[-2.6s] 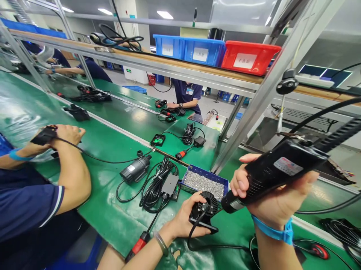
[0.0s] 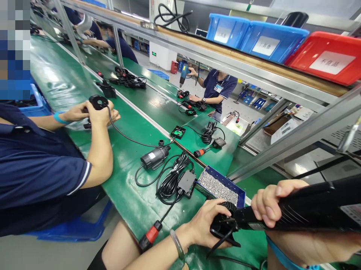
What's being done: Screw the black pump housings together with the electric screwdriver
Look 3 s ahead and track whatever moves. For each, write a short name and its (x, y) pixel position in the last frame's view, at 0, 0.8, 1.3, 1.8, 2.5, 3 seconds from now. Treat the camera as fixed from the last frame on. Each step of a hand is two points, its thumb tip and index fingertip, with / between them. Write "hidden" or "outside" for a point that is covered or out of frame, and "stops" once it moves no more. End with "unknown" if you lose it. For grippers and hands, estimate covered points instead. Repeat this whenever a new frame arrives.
black electric screwdriver: (307, 208) (310, 209) (302, 187) (290, 186) (290, 186) outside
black pump housing with cable: (225, 224) (227, 224) (226, 223) (226, 223) (228, 223) (228, 212)
left hand: (232, 255)/(229, 215) (234, 252)/(230, 214) (235, 237)/(233, 218) (234, 240)/(233, 220) (232, 238)/(233, 220) (238, 232)/(232, 209)
right hand: outside/(283, 194) outside/(280, 188) outside/(299, 161) outside/(278, 167) outside/(267, 174) unknown

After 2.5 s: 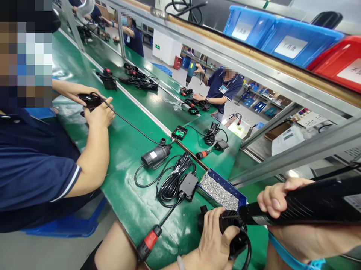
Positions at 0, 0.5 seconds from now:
black electric screwdriver: (310, 204) outside
black pump housing with cable: (230, 231) (232, 220)
left hand: (234, 247)/(237, 228) (241, 241)/(236, 216)

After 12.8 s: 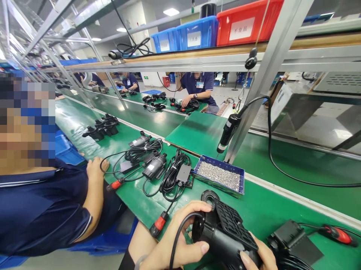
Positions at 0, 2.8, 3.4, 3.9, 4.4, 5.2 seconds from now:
black pump housing with cable: (225, 236) (140, 182) (157, 189) (169, 212) (178, 210) (195, 191)
left hand: (207, 250)/(207, 211) (138, 186)/(133, 177) (146, 189)/(141, 171) (166, 213)/(169, 195) (173, 214)/(176, 195) (196, 191)/(199, 174)

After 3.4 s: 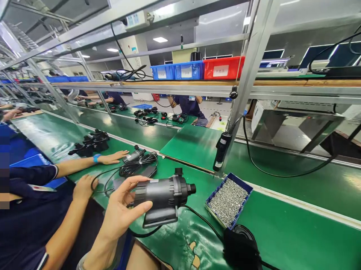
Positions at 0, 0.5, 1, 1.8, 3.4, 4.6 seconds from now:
black pump housing with cable: (162, 198) (172, 223) (182, 218) (196, 198) (209, 198) (209, 198)
blue tray of screws: (228, 201) (228, 201) (216, 185) (212, 182) (220, 182) (208, 178)
left hand: (152, 200)/(145, 183) (169, 225)/(171, 206) (177, 224)/(178, 205) (196, 198)/(197, 182) (206, 176)/(206, 174) (201, 183)/(205, 182)

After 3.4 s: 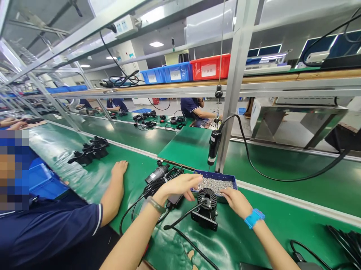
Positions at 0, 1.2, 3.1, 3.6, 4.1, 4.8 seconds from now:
blue tray of screws: (215, 185) (193, 182) stops
left hand: (202, 180)/(203, 177) (199, 186)/(203, 185) (208, 189)/(209, 188) (202, 184)/(204, 178) (205, 185)/(205, 186) (203, 190)/(208, 190)
right hand: (221, 195)/(219, 194) (225, 190)/(227, 191) unknown

